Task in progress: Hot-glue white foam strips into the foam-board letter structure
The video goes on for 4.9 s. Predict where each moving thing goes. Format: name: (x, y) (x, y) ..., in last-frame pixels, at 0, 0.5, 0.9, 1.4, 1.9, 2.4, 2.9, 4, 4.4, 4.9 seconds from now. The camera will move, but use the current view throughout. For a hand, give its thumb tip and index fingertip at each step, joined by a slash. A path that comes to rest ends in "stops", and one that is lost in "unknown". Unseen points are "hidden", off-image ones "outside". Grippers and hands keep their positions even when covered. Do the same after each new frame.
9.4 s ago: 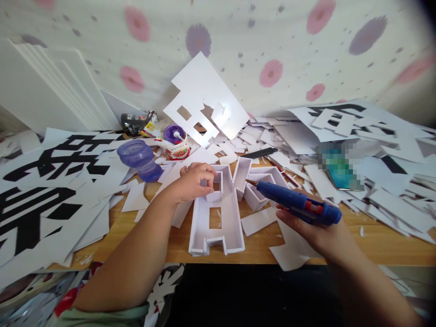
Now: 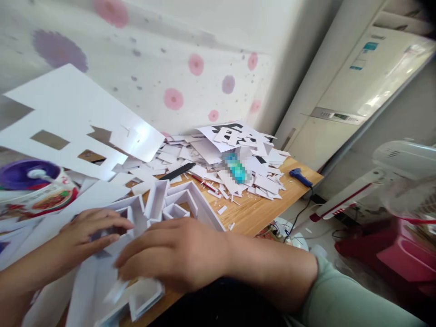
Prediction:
small thin white foam scrap: hidden (228, 191) (207, 194) (181, 183) (160, 226) (152, 230) (133, 240) (123, 242) (127, 237) (121, 232)
right hand: (142, 269)/(126, 279) (232, 189)/(227, 190) (213, 195)/(208, 196) (193, 186)/(184, 180) (171, 237)/(172, 240) (158, 232)/(155, 237) (136, 241)/(142, 241) (125, 242)/(132, 243) (129, 239)/(144, 243) (122, 228)/(134, 233)

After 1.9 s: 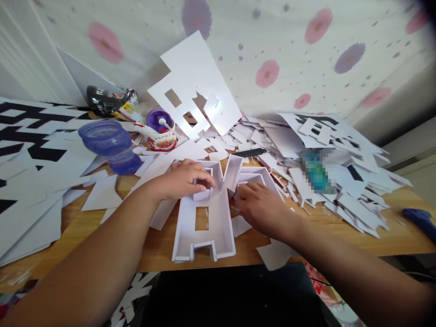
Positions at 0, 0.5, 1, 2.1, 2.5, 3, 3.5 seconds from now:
small thin white foam scrap: (231, 193) (235, 194) (214, 193) (211, 192) (212, 189) (212, 183) hidden
right hand: (240, 207)/(239, 210) (240, 199)/(237, 201) (217, 196)/(220, 198) (215, 193)/(216, 196) (214, 191)/(223, 200) (215, 181)/(221, 189) (200, 196)/(205, 200)

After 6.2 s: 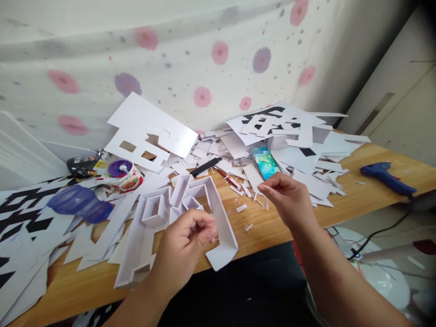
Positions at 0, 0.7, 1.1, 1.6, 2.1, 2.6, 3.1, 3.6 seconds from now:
white foam-board letter structure: (170, 223) (170, 223) (170, 223) (170, 223) (170, 223) (170, 223) (170, 223) (176, 229)
small thin white foam scrap: (257, 193) (252, 195) (249, 195) (252, 205) (250, 210) (261, 203) (238, 209) hidden
left hand: (213, 223)/(211, 222) (244, 190)/(247, 195) (252, 195)/(256, 206) (255, 204)/(253, 213) (245, 209)/(247, 219) (171, 125)/(175, 98) (112, 217)/(111, 213) (129, 234)/(135, 228)
right hand: (259, 184)/(264, 190) (245, 199)/(240, 203) (253, 191)/(254, 198) (254, 206)/(250, 197) (254, 215)/(252, 217) (258, 217)/(255, 222) (240, 226)/(236, 214) (223, 221)/(225, 202)

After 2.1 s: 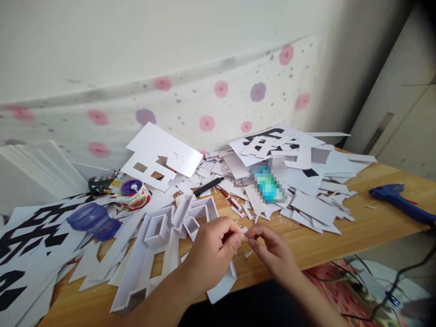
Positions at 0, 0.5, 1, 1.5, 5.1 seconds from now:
white foam-board letter structure: (176, 245) (176, 245) (176, 245) (167, 250) (160, 216)
small thin white foam scrap: (245, 234) (259, 227) (237, 232) hidden hidden
left hand: (238, 232)/(240, 243) (176, 153)/(181, 132) (120, 235)/(119, 231) (132, 252)/(138, 247) (122, 206)/(128, 198)
right hand: (250, 240)/(248, 242) (256, 242)/(253, 247) (238, 251)/(234, 237) (222, 244)/(225, 224) (243, 197)/(240, 195)

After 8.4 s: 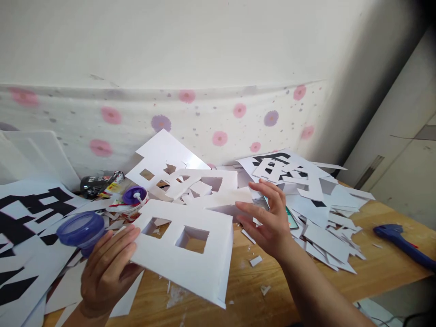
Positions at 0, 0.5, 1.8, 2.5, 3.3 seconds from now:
white foam-board letter structure: (196, 225) (197, 229) (196, 235) (195, 232) (199, 251)
left hand: (146, 252)/(140, 250) (146, 256)/(140, 256) (142, 263)/(136, 264) (141, 263)/(133, 265) (142, 270)/(144, 276)
right hand: (242, 212)/(237, 206) (239, 209)/(234, 213) (238, 214)/(232, 217) (253, 227)/(247, 230) (222, 234)/(220, 244)

